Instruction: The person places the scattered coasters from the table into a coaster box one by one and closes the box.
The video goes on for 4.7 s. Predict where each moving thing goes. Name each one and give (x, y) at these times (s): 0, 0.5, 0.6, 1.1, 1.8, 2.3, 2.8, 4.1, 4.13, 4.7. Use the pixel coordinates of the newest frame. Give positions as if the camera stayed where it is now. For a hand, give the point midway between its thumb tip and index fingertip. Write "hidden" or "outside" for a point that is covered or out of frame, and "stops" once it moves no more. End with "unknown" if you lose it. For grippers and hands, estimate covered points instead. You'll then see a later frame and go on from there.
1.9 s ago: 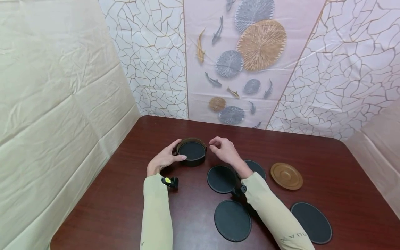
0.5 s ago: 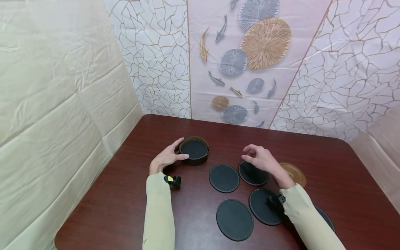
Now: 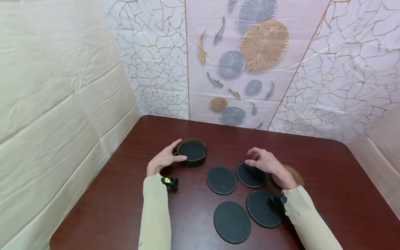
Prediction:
round black coaster: (251, 175) (251, 174) (251, 175) (251, 176) (251, 177) (253, 172) (250, 171) (229, 155) (228, 155) (216, 146)
right hand: (249, 157) (251, 161) (251, 162) (253, 164) (256, 166) (258, 160) (254, 157) (236, 142) (235, 142) (227, 137)

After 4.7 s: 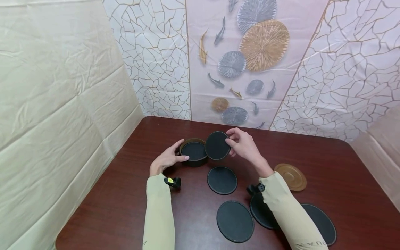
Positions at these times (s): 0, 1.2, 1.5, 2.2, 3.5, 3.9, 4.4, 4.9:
round black coaster: (217, 146) (200, 143) (196, 145) (194, 148) stops
right hand: (229, 137) (213, 138) (210, 140) (207, 143) (218, 153) (224, 161) (228, 166) (231, 173)

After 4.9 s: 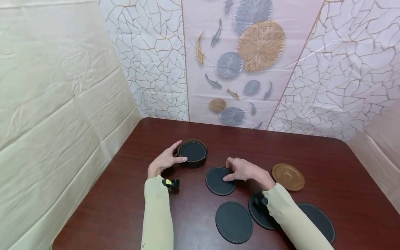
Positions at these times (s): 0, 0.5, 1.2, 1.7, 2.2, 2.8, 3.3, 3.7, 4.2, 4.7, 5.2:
round black coaster: (221, 181) (221, 181) (218, 178) (216, 176) (211, 162) (205, 147) (200, 143) (197, 144) (193, 147) stops
right hand: (229, 174) (231, 174) (227, 169) (224, 164) (223, 152) (219, 143) (215, 140) (212, 142) (208, 144) stops

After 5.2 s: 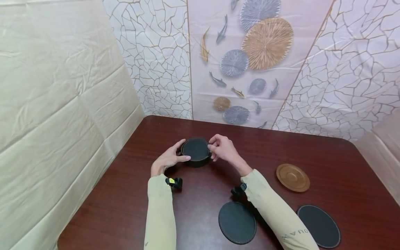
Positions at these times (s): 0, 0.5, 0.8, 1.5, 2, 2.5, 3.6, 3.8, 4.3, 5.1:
round black coaster: (319, 226) (319, 226) (319, 226) (319, 226) (319, 226) (319, 226) (317, 228) (317, 228) (316, 224) (300, 200)
right hand: (212, 145) (221, 148) (229, 154) (259, 173) (277, 184) (303, 203) (309, 208) (309, 207) (309, 203) (293, 180)

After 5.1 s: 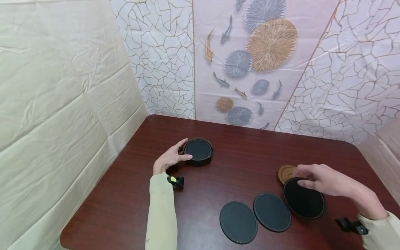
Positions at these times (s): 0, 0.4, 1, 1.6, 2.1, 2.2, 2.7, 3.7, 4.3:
round black coaster: (304, 198) (281, 175) (263, 162) (244, 154) (230, 148) (227, 147) (214, 143) (200, 144) (198, 147)
right hand: (296, 181) (285, 162) (271, 153) (256, 147) (242, 142) (240, 141) (227, 138) (213, 139) (211, 144)

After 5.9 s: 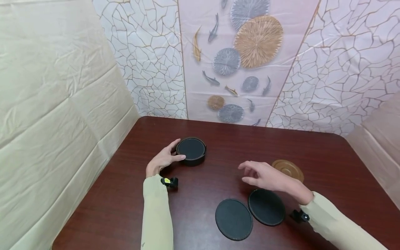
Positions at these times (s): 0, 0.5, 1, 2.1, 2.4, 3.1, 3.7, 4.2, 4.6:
round black coaster: (267, 207) (267, 207) (265, 206) (268, 206) (269, 205) (262, 196) (244, 180) (226, 167) (219, 160)
right hand: (244, 174) (258, 186) (266, 194) (270, 191) (270, 188) (262, 179) (251, 168) (241, 157) (234, 151)

